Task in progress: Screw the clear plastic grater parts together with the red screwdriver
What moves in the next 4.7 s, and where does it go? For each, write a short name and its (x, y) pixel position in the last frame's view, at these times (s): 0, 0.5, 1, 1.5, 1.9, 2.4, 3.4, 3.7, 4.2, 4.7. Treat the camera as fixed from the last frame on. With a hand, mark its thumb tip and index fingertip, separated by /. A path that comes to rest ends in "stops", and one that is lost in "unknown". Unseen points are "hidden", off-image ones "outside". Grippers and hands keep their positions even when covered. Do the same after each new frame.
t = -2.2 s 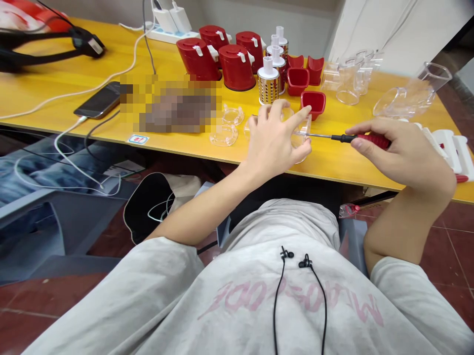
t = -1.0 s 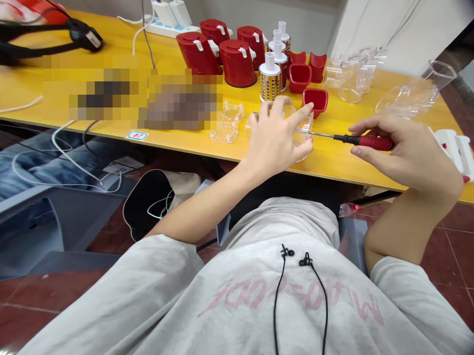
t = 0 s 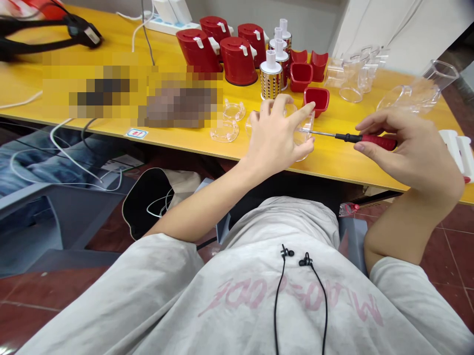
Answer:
right hand: (356, 146)/(354, 134) (359, 140)/(351, 133) (355, 150)/(360, 137) (357, 151)/(363, 137) (361, 144)/(354, 131) (359, 150)/(364, 139) (354, 155)/(357, 132) (354, 150)/(364, 134) (358, 148)/(356, 132) (360, 144)/(359, 137)

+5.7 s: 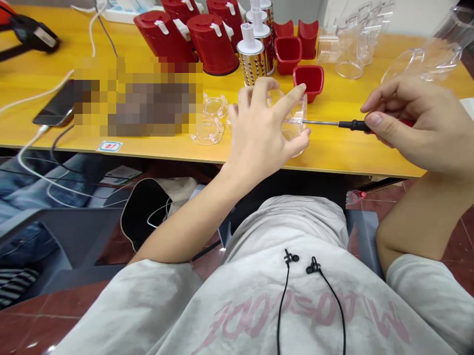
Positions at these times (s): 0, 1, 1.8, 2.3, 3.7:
right hand: (356, 124)/(363, 117) (358, 131)/(349, 122) (360, 128)/(355, 120) (358, 125)/(353, 117) (366, 134)/(356, 114)

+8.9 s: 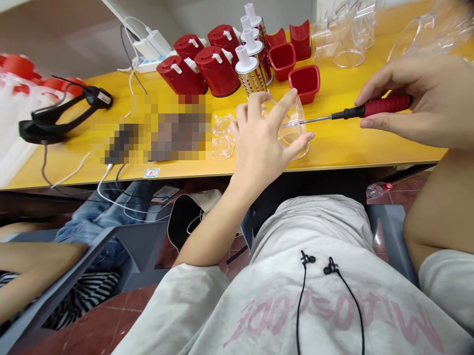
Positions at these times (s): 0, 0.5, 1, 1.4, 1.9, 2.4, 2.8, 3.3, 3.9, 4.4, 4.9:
right hand: (366, 119)/(356, 110) (357, 113)/(350, 116) (355, 125)/(358, 107) (357, 118)/(351, 102) (361, 111)/(347, 108) (357, 127)/(364, 98) (353, 119)/(354, 103) (353, 103)/(355, 100) (356, 122)/(356, 103) (347, 118)/(359, 97) (355, 115)/(356, 102)

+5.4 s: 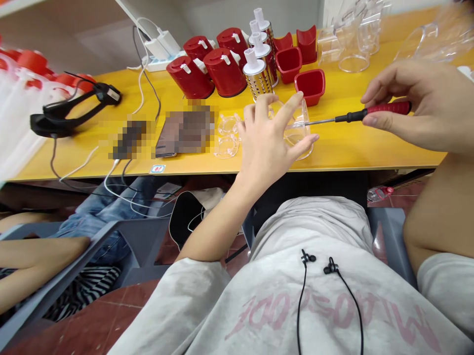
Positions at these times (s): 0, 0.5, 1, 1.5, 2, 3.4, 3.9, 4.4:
red-handled screwdriver: (356, 116) (357, 119) (374, 115) (371, 119) (361, 122) stops
left hand: (316, 136)/(300, 99) (317, 135)/(301, 97) (308, 147)/(299, 98) (299, 153)/(300, 105) (300, 150)/(302, 105) (314, 150)/(306, 100) (311, 149)/(305, 100) (311, 147)/(306, 100)
right hand: (362, 122)/(365, 107) (361, 112)/(358, 109) (374, 119)/(374, 115) (377, 126)/(369, 120) (365, 123)/(363, 120) (351, 126)/(358, 134) (358, 120)/(353, 135) (353, 117)/(366, 136)

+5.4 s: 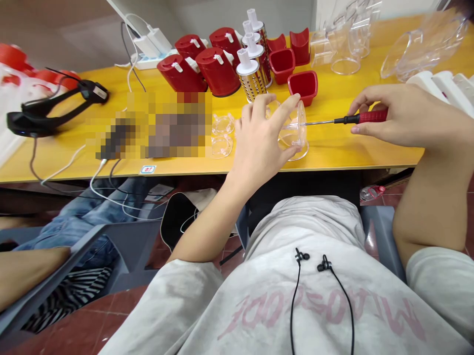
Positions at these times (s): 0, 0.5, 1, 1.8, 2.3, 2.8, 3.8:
left hand: (292, 144)/(298, 98) (294, 145)/(298, 97) (296, 145)/(299, 98) (301, 140)/(298, 99) (307, 139)/(300, 100) (298, 139)/(299, 101) (296, 141)/(300, 104)
right hand: (354, 129)/(350, 117) (345, 122)/(349, 124) (356, 126)/(355, 125) (349, 133)/(346, 122) (347, 138)/(345, 127) (347, 138)/(345, 127) (347, 135)/(344, 133)

